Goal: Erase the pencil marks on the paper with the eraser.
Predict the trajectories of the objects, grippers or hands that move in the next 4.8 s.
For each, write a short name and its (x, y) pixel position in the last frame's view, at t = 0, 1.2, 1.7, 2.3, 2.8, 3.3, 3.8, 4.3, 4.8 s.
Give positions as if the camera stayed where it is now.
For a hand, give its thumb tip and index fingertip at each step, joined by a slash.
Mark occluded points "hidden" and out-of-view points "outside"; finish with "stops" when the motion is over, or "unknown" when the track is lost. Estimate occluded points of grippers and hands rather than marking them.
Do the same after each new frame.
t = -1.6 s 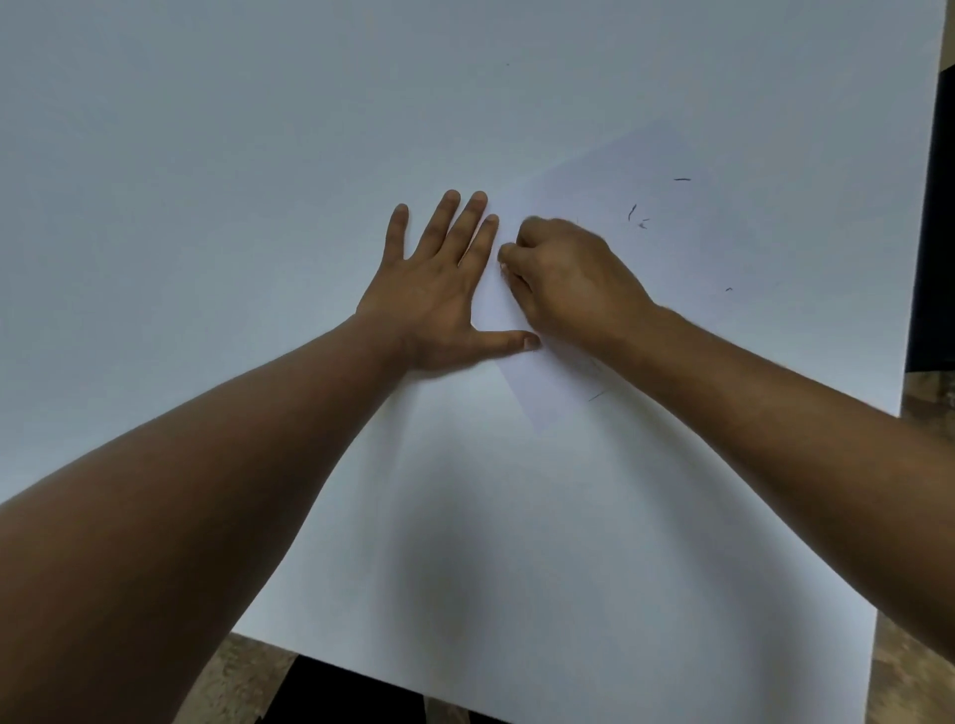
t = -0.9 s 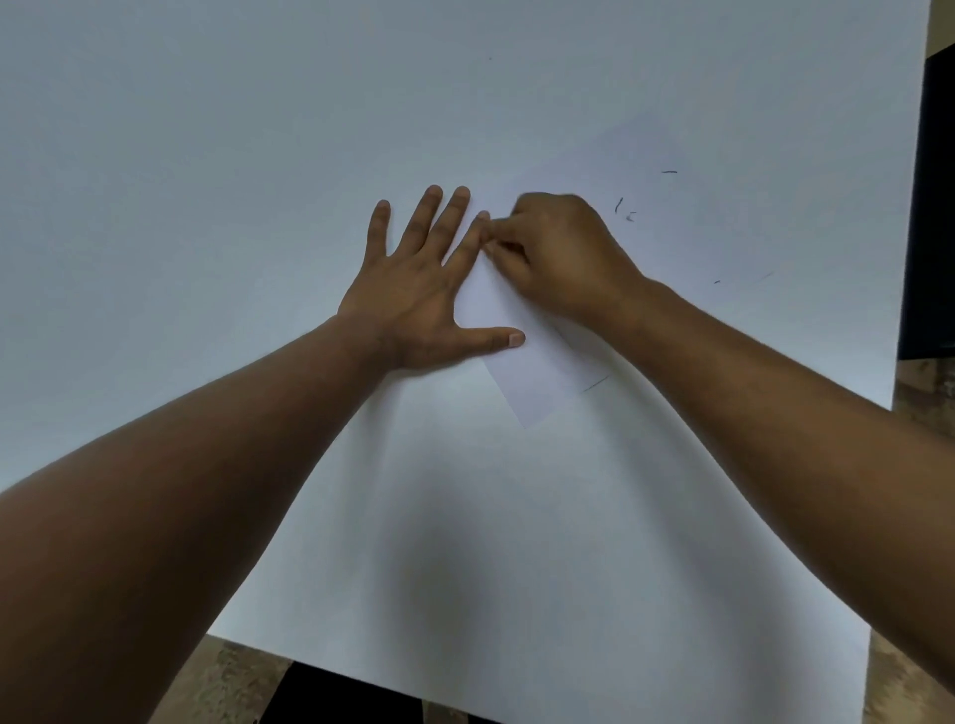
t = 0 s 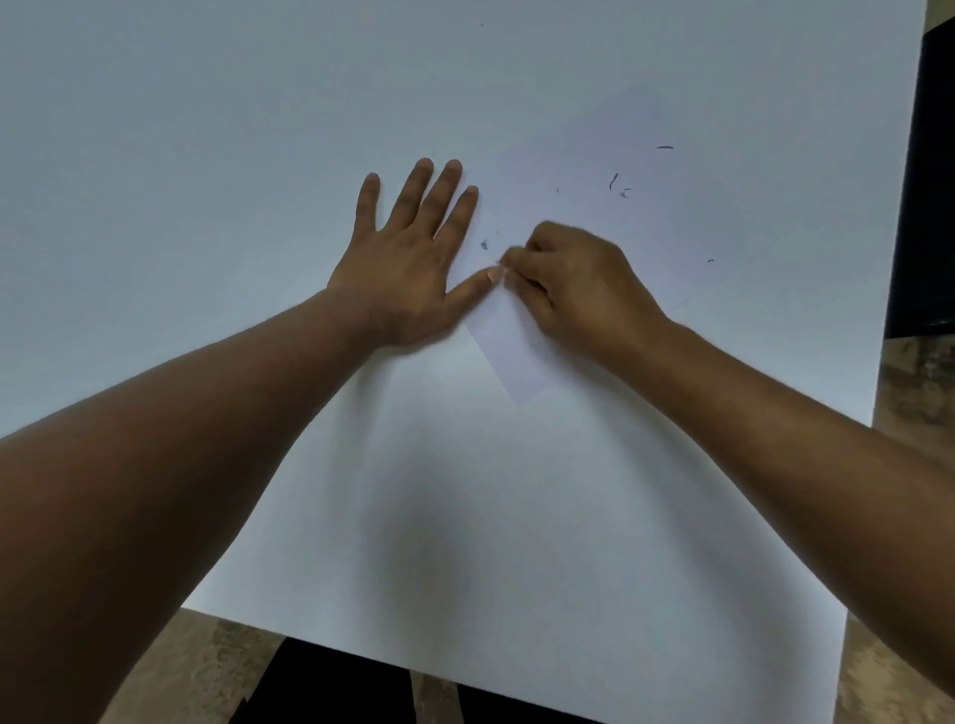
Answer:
small white eraser: (504, 275) (519, 322) (517, 208) (480, 188) (464, 199) (488, 192) (550, 320) (574, 355) (564, 343)
right hand: (512, 269)/(516, 273) (530, 318)/(520, 307) (517, 205)/(509, 215) (488, 182)/(498, 203) (470, 185)/(472, 205) (491, 182)/(482, 193) (563, 316)/(568, 325) (595, 360)/(588, 355) (582, 339)/(586, 343)

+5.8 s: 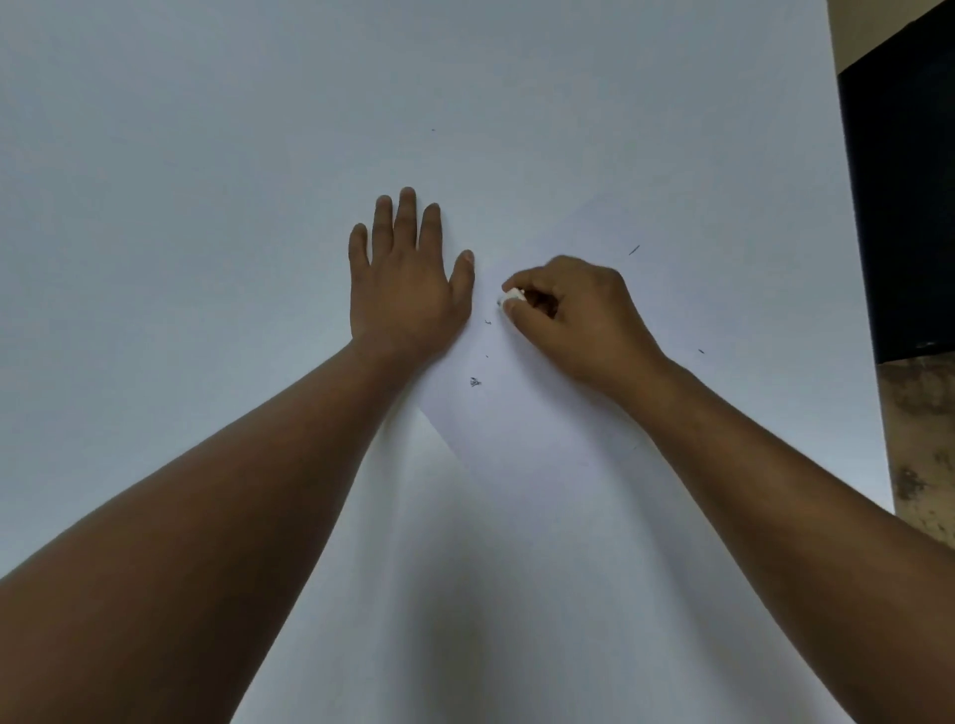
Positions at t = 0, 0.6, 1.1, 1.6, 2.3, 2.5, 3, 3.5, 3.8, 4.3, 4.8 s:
white paper sheet: (560, 351) (564, 366) (564, 366) (564, 366) (564, 366) (564, 366) (564, 366) (564, 366) (566, 358) (551, 291) (551, 292)
small white eraser: (512, 297) (525, 231) (512, 319) (553, 376) (573, 301) (518, 370) (575, 396) (697, 355) (602, 404) (651, 361) (630, 351)
left hand: (461, 254)/(424, 205) (467, 254)/(429, 197) (484, 250)/(429, 194) (496, 252)/(430, 195) (510, 255)/(435, 192) (502, 258)/(435, 194) (496, 255)/(437, 199) (483, 248)/(432, 198) (477, 243)/(431, 203) (547, 408)/(516, 311) (584, 444)/(537, 346)
right hand: (510, 297)/(503, 292) (536, 221)/(530, 208) (512, 315)/(505, 300) (562, 372)/(573, 389) (582, 298)/(577, 294) (523, 362)/(525, 376) (580, 383)/(573, 398) (690, 348)/(685, 359) (604, 402)/(596, 394) (646, 360)/(640, 358) (643, 357)/(631, 354)

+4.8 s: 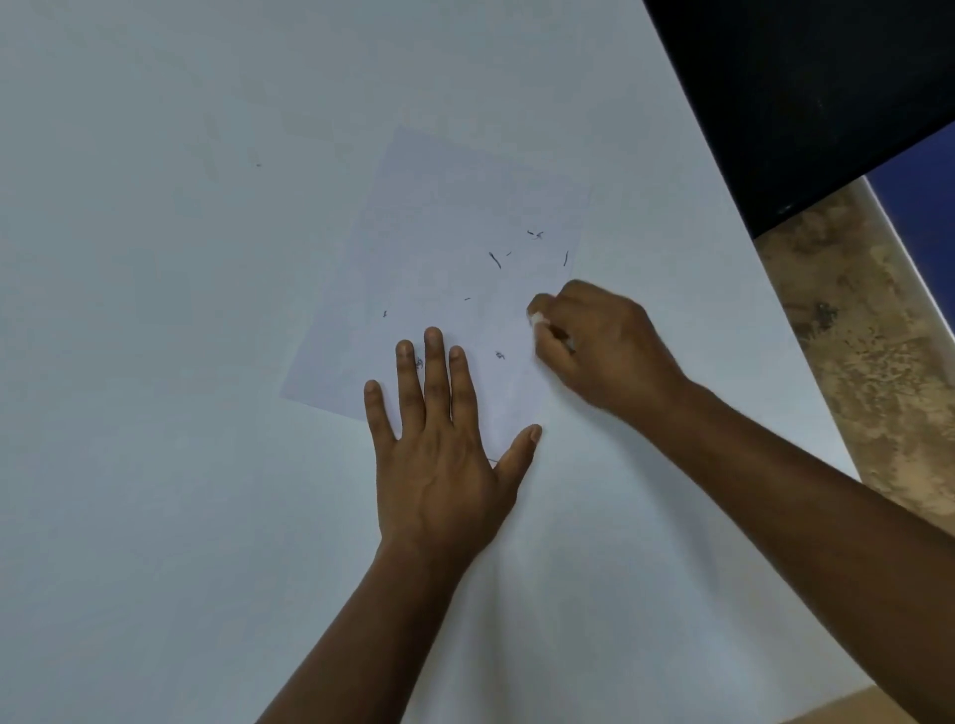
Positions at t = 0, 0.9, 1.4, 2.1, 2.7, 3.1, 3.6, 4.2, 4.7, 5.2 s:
white paper sheet: (442, 290) (442, 290) (442, 290) (442, 290) (573, 269) (499, 322) (493, 350) stops
small white eraser: (537, 319) (541, 294) (532, 299) (471, 349) (513, 296) (452, 374) (423, 341) (492, 220) (519, 245) (576, 232)
left hand: (528, 424)/(450, 348) (511, 415)/(453, 348) (513, 414)/(447, 348) (513, 413)/(438, 342) (505, 413)/(440, 353) (442, 394)/(373, 324) (437, 376)/(363, 312) (458, 379)/(359, 315) (466, 384)/(366, 313) (467, 387)/(366, 315)
right hand: (550, 321)/(540, 321) (547, 289)/(539, 296) (543, 294)/(537, 294) (471, 346)/(466, 346) (518, 294)/(510, 301) (451, 374)/(436, 372) (423, 344)/(412, 336) (507, 212)/(502, 229) (531, 244)/(526, 256) (584, 234)/(584, 254)

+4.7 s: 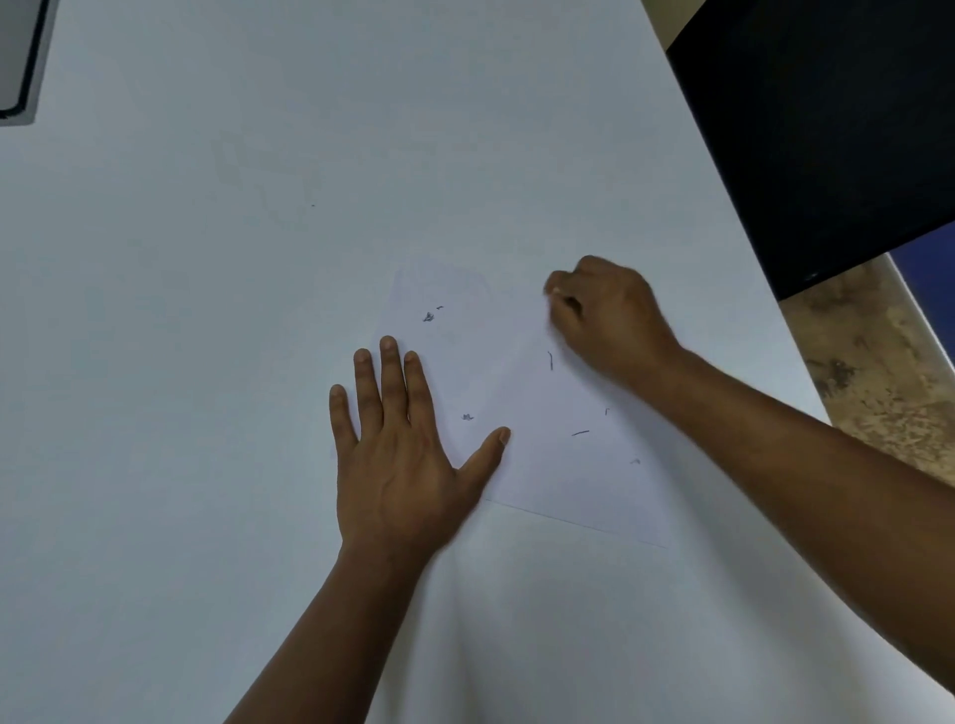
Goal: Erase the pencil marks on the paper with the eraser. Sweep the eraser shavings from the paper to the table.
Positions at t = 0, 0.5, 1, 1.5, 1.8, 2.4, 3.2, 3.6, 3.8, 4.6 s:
small white eraser: (554, 294) (608, 286) (633, 334) (463, 351) (449, 348) (381, 331) (433, 257) (569, 318) (530, 446) (588, 453)
left hand: (497, 426)/(404, 350) (497, 429)/(403, 351) (497, 428)/(403, 351) (495, 427)/(398, 351) (494, 425)/(389, 348) (494, 422)/(387, 348) (495, 424)/(391, 348) (495, 424)/(398, 350) (482, 417)/(391, 353) (581, 429)/(585, 430)
right hand: (566, 295)/(559, 305) (616, 288)/(615, 306) (639, 335)/(630, 342) (475, 356)/(476, 360) (452, 347)/(452, 354) (386, 327)/(385, 331) (441, 262)/(446, 279) (577, 316)/(572, 299) (529, 445)/(522, 433) (584, 454)/(558, 447)

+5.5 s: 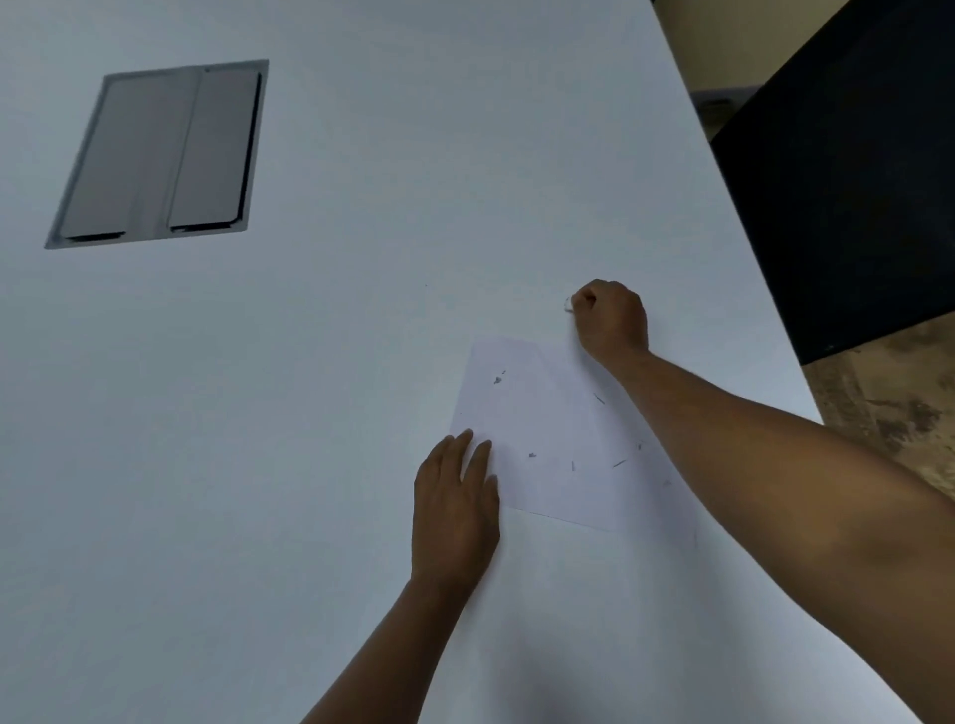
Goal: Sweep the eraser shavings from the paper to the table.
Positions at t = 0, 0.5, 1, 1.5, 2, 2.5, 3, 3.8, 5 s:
white paper sheet: (570, 440) (570, 440) (565, 445) (569, 465) (595, 496) (651, 516) (650, 522) (562, 510) (510, 474)
left hand: (486, 475)/(479, 448) (482, 487)/(467, 453) (484, 468)/(442, 443) (485, 453)/(417, 436) (525, 458)/(534, 473) (577, 414)/(578, 434) (577, 413)/(580, 438) (486, 403)/(483, 434) (580, 424)/(567, 373)
right hand: (586, 299)/(576, 310) (484, 436)/(475, 408) (673, 540)/(695, 526) (657, 559)/(654, 557) (647, 603)/(644, 596) (653, 633)/(642, 648) (709, 602)/(687, 596) (719, 548)/(703, 516) (770, 527)/(813, 494)

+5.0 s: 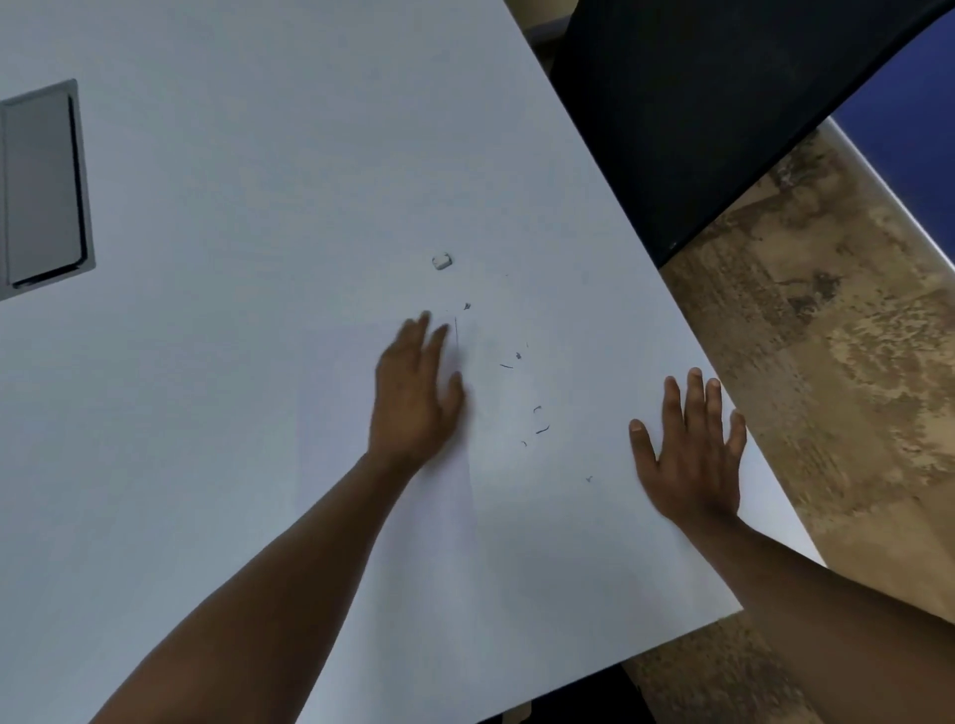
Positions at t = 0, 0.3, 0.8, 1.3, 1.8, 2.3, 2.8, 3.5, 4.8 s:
white paper sheet: (382, 440) (357, 441) (325, 444) stops
dark eraser shavings: (521, 388) (521, 388) (521, 388) (526, 403) (531, 419) (537, 436) (544, 402) (550, 415) (586, 403)
left hand: (454, 376)/(434, 331) (415, 388)/(381, 358) (473, 339)/(435, 300) (575, 435)/(561, 379) (582, 409)/(546, 359) (551, 360)/(510, 320) (528, 305)/(496, 267) (547, 372)/(509, 329) (564, 416)/(514, 390)

